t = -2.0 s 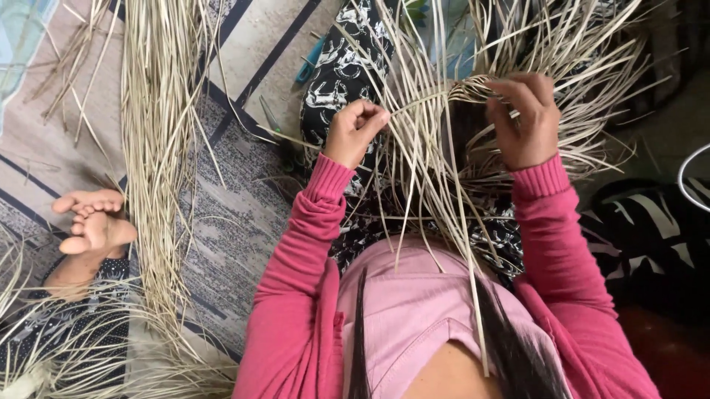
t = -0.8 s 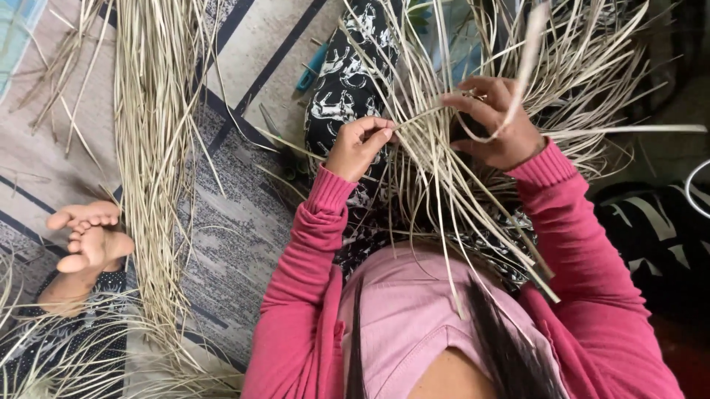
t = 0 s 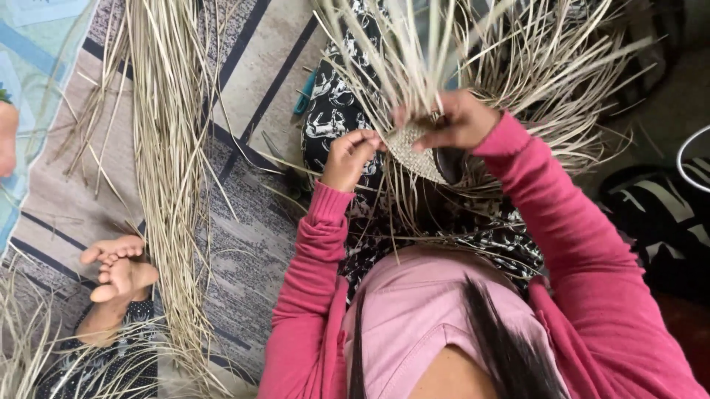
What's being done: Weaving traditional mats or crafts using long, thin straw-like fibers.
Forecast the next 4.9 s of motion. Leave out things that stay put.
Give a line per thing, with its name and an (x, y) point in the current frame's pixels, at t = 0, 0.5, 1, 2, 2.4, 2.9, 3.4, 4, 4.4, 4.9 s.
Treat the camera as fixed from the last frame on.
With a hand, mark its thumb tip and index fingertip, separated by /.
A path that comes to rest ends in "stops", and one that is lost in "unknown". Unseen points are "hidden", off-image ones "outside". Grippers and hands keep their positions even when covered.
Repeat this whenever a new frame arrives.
right hand: (424, 136)/(409, 112) (495, 129)/(489, 121) (441, 118)/(451, 128) (425, 121)/(446, 126) (420, 123)/(446, 127) (418, 126)/(450, 127) (426, 120)/(458, 116) (434, 158)/(439, 118) (437, 137)/(444, 114) (428, 142)/(446, 108)

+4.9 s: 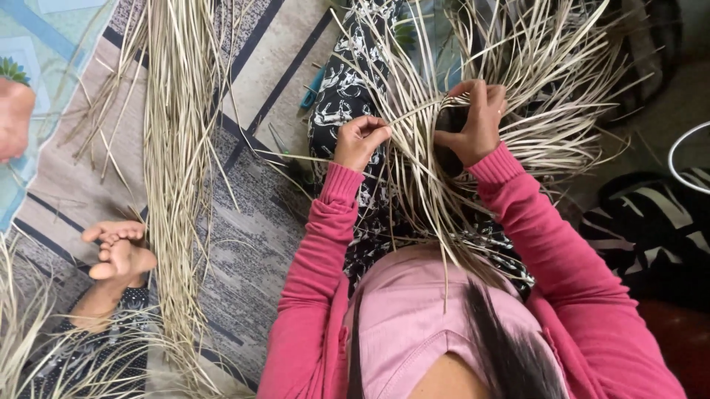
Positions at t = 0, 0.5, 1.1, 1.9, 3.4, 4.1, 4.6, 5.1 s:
partly woven straw basket on a dark form: (448, 133) (445, 135) (445, 141) (438, 119) (451, 121) (451, 126) (447, 124) (448, 120)
left hand: (391, 131)/(388, 128) (393, 134)/(388, 128) (377, 128)/(380, 122) (369, 117)/(370, 109) (374, 152)/(376, 131) (387, 107)/(389, 98) (386, 135)/(387, 123) (392, 172)/(393, 158)
right hand: (435, 127)/(454, 95) (397, 123)/(394, 121) (409, 113)/(397, 104) (410, 76)/(396, 45) (515, 161)/(503, 158) (507, 121)/(504, 114) (508, 131)/(508, 118) (553, 190)/(549, 196)

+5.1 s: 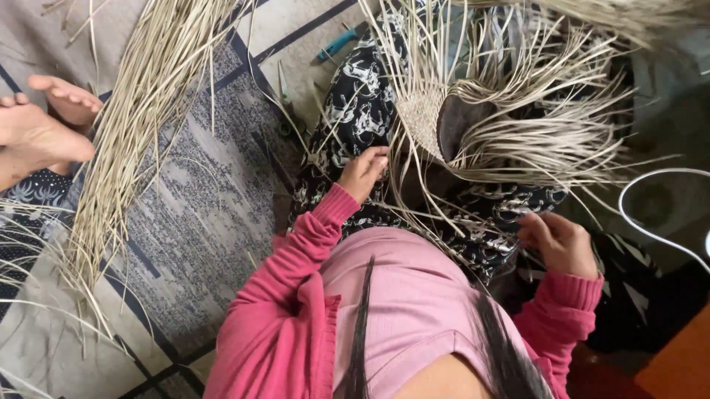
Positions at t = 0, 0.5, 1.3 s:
partly woven straw basket on a dark form: (450, 129) (449, 119) (451, 110)
left hand: (383, 161)/(387, 149) (360, 162)/(361, 151) (377, 68)/(373, 76)
right hand: (526, 216)/(519, 221) (452, 210)/(453, 175) (460, 91)/(469, 61)

